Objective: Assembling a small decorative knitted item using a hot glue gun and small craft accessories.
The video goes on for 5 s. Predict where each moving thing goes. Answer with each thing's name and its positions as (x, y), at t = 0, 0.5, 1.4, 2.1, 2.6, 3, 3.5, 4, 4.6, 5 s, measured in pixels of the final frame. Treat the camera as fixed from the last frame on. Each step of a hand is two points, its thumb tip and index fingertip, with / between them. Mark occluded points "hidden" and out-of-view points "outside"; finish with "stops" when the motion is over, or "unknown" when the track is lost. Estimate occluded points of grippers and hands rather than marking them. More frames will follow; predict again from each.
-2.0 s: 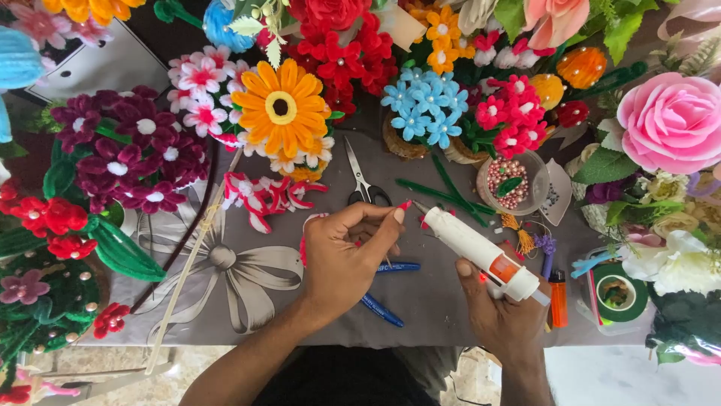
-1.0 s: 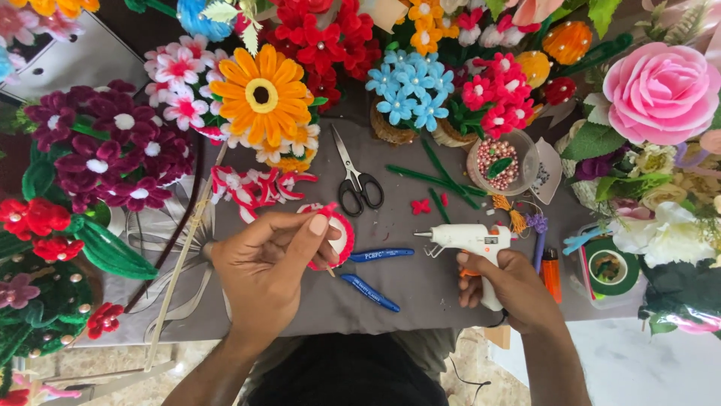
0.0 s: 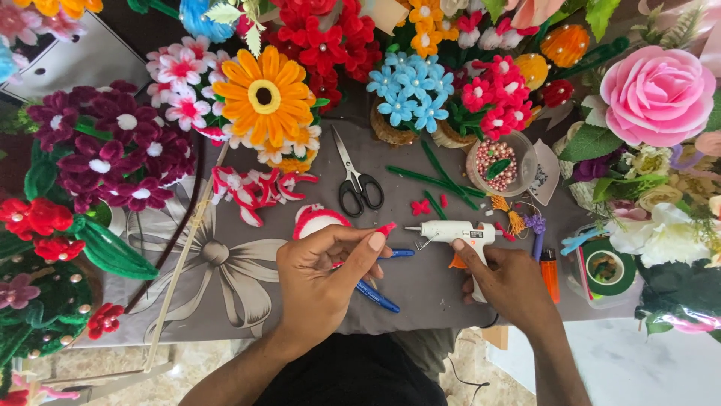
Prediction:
white hot glue gun: (464, 236) (431, 233) (431, 233) (431, 233) (431, 233) (431, 233) (431, 233) hidden hidden hidden
small red pipe cleaner piece: (386, 229) (400, 228) (427, 246) (418, 237) (422, 238) (438, 230) (414, 248) (411, 253) (407, 232) hidden
white knitted pot with red rim: (319, 223) (319, 223) (319, 223) (319, 223) (319, 223) (319, 223) (320, 240) (360, 188) (380, 173) (379, 177)
left hand: (378, 238)/(384, 237) (393, 238)/(401, 232) (420, 259)/(431, 258) (415, 250)/(418, 255) (417, 251)/(423, 254) (359, 247)/(355, 235) (348, 265)/(313, 207) (386, 237)/(386, 154) (395, 232)/(412, 148) (395, 229)/(412, 154)
right hand: (455, 244)/(476, 287) (427, 257)/(426, 241) (433, 250)/(428, 247) (422, 237)/(421, 244) (430, 243)/(421, 242) (446, 232)/(439, 237) (424, 251)/(417, 261) (417, 244)/(416, 260) (411, 229)/(403, 239) (413, 225)/(398, 234)

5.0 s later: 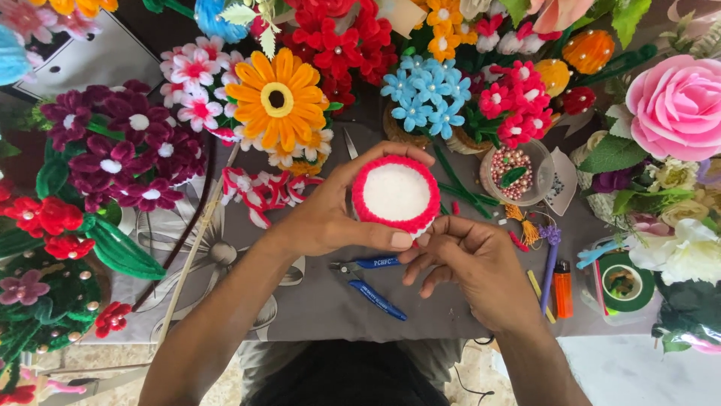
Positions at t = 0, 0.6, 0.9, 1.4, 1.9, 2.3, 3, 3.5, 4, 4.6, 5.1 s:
white knitted pot with red rim: (395, 196) (396, 197) (396, 198) (393, 196) (390, 190) (392, 193) (393, 195) (395, 198) (394, 193) (392, 205) (395, 211)
left hand: (407, 242)/(426, 164) (408, 243)/(428, 167) (408, 243)/(425, 167) (406, 242)/(422, 165) (407, 235)/(417, 156) (407, 238)/(417, 158) (408, 240)/(417, 162) (415, 244)/(420, 163) (412, 236)/(417, 158) (409, 255)/(408, 172) (413, 217)/(425, 181)
right hand: (424, 235)/(408, 243) (423, 235)/(407, 242) (422, 237)/(406, 247) (424, 230)/(407, 228) (422, 236)/(411, 236) (421, 235)/(412, 242) (421, 234)/(418, 243) (425, 234)/(417, 241) (428, 225)/(418, 236) (434, 227)/(423, 236) (439, 223)/(428, 231)

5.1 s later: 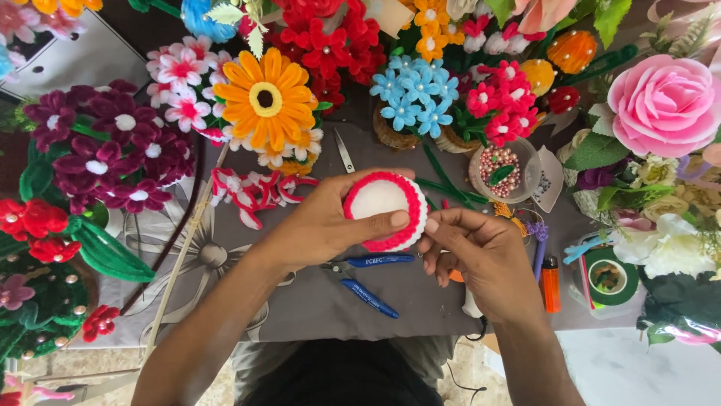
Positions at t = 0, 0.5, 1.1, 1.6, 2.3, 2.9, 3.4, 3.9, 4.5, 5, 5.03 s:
left hand: (403, 216)/(415, 181) (402, 222)/(402, 185) (401, 217)/(393, 189) (399, 216)/(387, 190) (401, 218)/(388, 192) (402, 220)/(390, 192) (399, 218)/(388, 195) (388, 207)/(383, 183) (397, 219)/(385, 191) stops
right hand: (430, 223)/(419, 230) (424, 223)/(419, 225) (424, 220)/(418, 226) (425, 225)/(414, 227) (423, 225)/(415, 225) (423, 226)/(415, 227) (422, 227)/(414, 228) (416, 232)/(409, 221) (419, 221)/(412, 232) stops

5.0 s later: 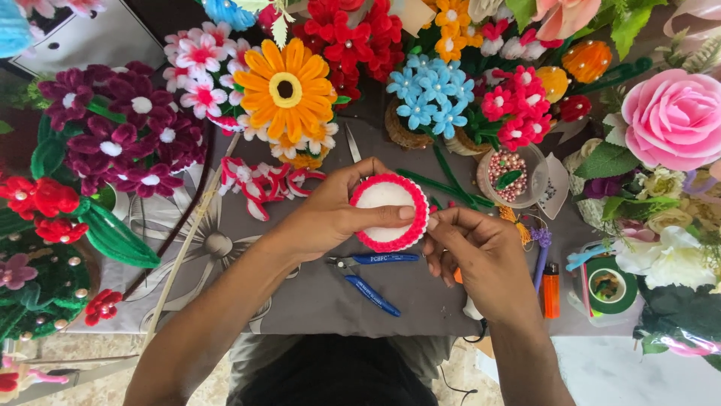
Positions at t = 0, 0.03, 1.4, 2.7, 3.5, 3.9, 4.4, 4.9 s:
small red pipe cleaner piece: hidden hidden (421, 209) hidden hidden (435, 209) (448, 207) (408, 208)
white knitted pot with red rim: (390, 212) (390, 212) (380, 198) (385, 210) (383, 204) (390, 197) (415, 192) (396, 212)
left hand: (412, 222)/(399, 191) (412, 222)/(399, 192) (398, 199)/(386, 178) (407, 218)/(395, 187) (404, 211)/(392, 183) (392, 190)/(399, 165) (398, 182)/(417, 145) (398, 170)/(434, 181)
right hand: (429, 221)/(423, 233) (429, 221)/(423, 233) (432, 220)/(419, 216) (428, 221)/(418, 225) (427, 217)/(417, 222) (447, 217)/(428, 208) (434, 224)/(437, 219) (428, 227)/(438, 220)

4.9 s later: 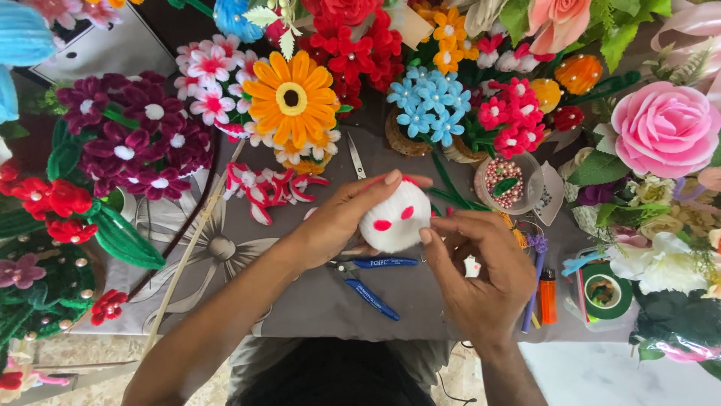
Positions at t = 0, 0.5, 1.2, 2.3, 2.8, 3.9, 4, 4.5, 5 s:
small red pipe cleaner piece: (407, 212) (416, 223) (425, 212) hidden (426, 218) (422, 219) (422, 219) hidden hidden
white knitted pot with red rim: (395, 217) (399, 232) (396, 226) stops
left hand: (397, 175)/(432, 187) (405, 183)/(432, 229) (410, 219)/(426, 201) (408, 230)/(423, 212) (414, 223)/(427, 212) (404, 216)/(435, 206) (404, 214)/(434, 205) (400, 210)/(431, 209) (400, 212)/(426, 212)
right hand: (426, 230)/(436, 224) (409, 236)/(428, 222) (418, 220)/(436, 213) stops

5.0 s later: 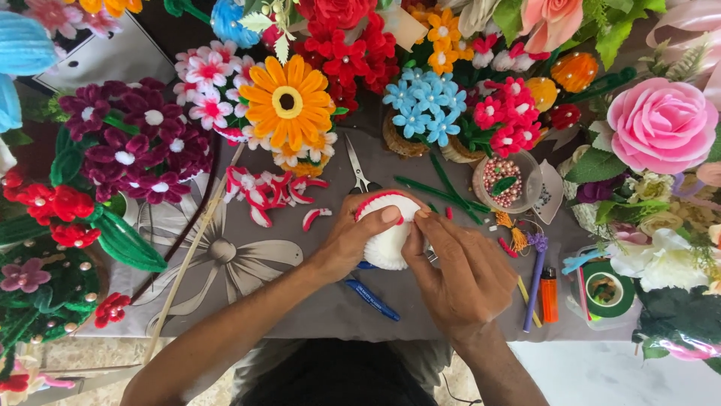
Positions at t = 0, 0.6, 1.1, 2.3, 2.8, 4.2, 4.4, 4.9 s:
small red pipe cleaner piece: hidden (418, 221) (424, 254) (420, 271) (423, 257) (409, 214) (403, 215) (402, 234)
white knitted pot with red rim: (389, 229) (390, 229) (390, 227) (401, 236) (400, 224) (377, 194) (374, 192) (375, 206)
left hand: (396, 211)/(423, 211) (391, 209)/(428, 207) (390, 283)/(421, 189) (389, 279)/(421, 161) (397, 232)/(417, 192) (361, 181)/(390, 170) (342, 178)/(390, 165) (340, 194)/(400, 174)
right hand: (411, 223)/(423, 218) (406, 230)/(432, 219) (451, 245)/(445, 239) (420, 248)/(413, 216) (420, 237)/(427, 202) (361, 346)/(357, 339) (375, 351)/(388, 346) (367, 275)/(388, 302)

